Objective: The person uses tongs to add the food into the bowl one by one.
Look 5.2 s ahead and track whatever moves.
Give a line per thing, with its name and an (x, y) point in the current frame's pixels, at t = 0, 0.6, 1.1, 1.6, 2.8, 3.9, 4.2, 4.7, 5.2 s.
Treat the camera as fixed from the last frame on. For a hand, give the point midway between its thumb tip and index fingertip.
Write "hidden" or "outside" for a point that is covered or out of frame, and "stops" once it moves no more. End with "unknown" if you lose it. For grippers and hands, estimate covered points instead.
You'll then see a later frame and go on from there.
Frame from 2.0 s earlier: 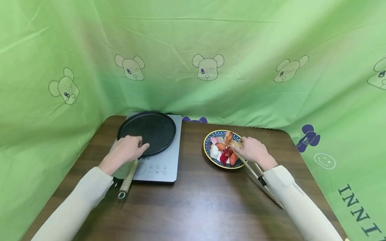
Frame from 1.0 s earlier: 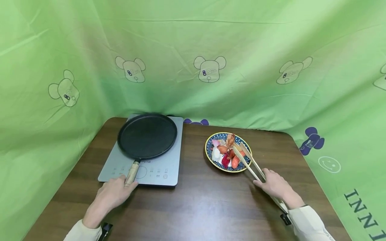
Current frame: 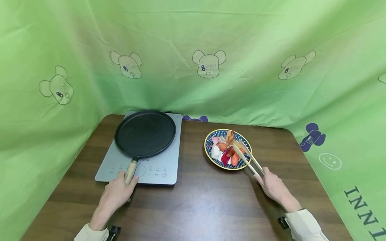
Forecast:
cream kitchen tongs: (258, 171) (264, 165) (273, 167) (261, 158) (250, 153) (250, 153) (252, 151) (253, 148) (247, 149)
right hand: (263, 175) (270, 170) (279, 172) (268, 163) (259, 158) (257, 157) (257, 154) (257, 154) (251, 153)

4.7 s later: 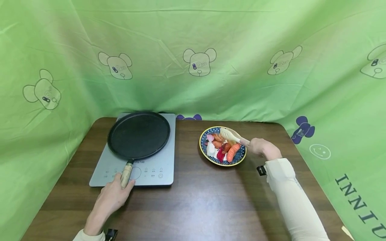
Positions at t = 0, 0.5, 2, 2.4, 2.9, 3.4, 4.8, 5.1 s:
cream kitchen tongs: (247, 143) (242, 145) (244, 148) (244, 147) (237, 145) (220, 145) (190, 142) (187, 143)
light brown fried chicken piece: (221, 134) (221, 134) (221, 128) (222, 125) (212, 122) (195, 123) (161, 126) (159, 128)
right hand: (251, 149) (246, 148) (251, 152) (250, 150) (243, 150) (227, 149) (197, 146) (194, 147)

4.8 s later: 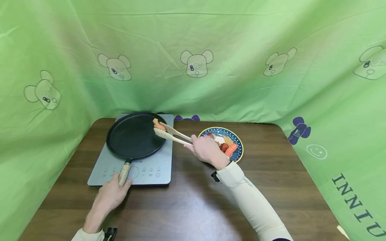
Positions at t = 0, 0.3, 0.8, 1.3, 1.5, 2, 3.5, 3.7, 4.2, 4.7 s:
cream kitchen tongs: (187, 141) (184, 142) (179, 141) (172, 139) (168, 138) (161, 137) (155, 134) stops
light brown fried chicken piece: (159, 125) (156, 127) (153, 128) (147, 124) (144, 123) (137, 124) (133, 121) (132, 121) (132, 125) (131, 127)
right hand: (194, 146) (191, 147) (186, 146) (178, 142) (174, 141) (167, 140) (160, 137) stops

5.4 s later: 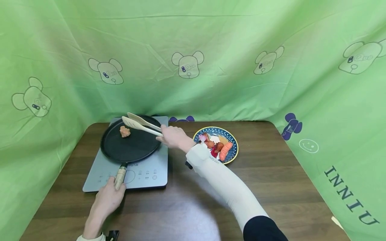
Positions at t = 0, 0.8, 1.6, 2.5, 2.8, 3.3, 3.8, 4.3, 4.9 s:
cream kitchen tongs: (157, 131) (201, 128) (228, 138) (234, 155) (231, 157) (227, 158) (227, 158) (229, 156) (232, 155)
right hand: (163, 136) (205, 132) (232, 141) (238, 159) (236, 162) (232, 163) (233, 162) (234, 160) (238, 159)

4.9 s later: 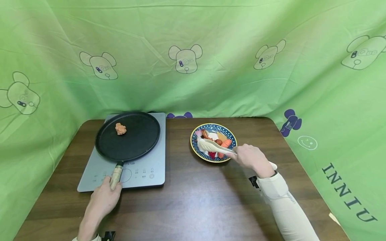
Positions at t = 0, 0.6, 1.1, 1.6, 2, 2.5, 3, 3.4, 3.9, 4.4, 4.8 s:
cream kitchen tongs: (231, 153) (236, 150) (237, 148) (231, 143) (225, 141) (213, 139) (201, 137) (190, 139) (179, 140) (172, 142) (164, 142)
white shrimp sushi with pink tail: (201, 141) (204, 136) (204, 131) (198, 127) (189, 124) (177, 122) (165, 123) (154, 125) (141, 128) (134, 131) (128, 131)
right hand: (237, 157) (241, 154) (241, 152) (235, 148) (228, 146) (215, 145) (202, 143) (196, 143) (184, 145) (177, 147) (170, 147)

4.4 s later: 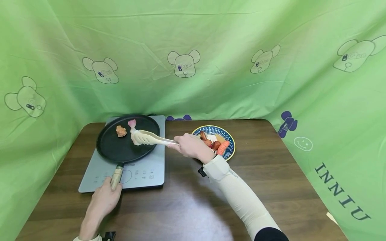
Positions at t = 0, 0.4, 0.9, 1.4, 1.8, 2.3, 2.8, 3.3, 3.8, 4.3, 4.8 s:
cream kitchen tongs: (171, 143) (164, 143) (160, 144) (155, 143) (151, 144) (145, 144) (142, 144) (141, 143) (144, 142) (156, 139) (178, 136)
white shrimp sushi with pink tail: (134, 133) (128, 133) (124, 134) (119, 134) (117, 135) (113, 134) (112, 134) (113, 134) (111, 137) stops
right hand: (176, 147) (170, 148) (165, 149) (161, 147) (157, 148) (150, 148) (147, 148) (146, 149) (149, 147) (160, 142) (182, 140)

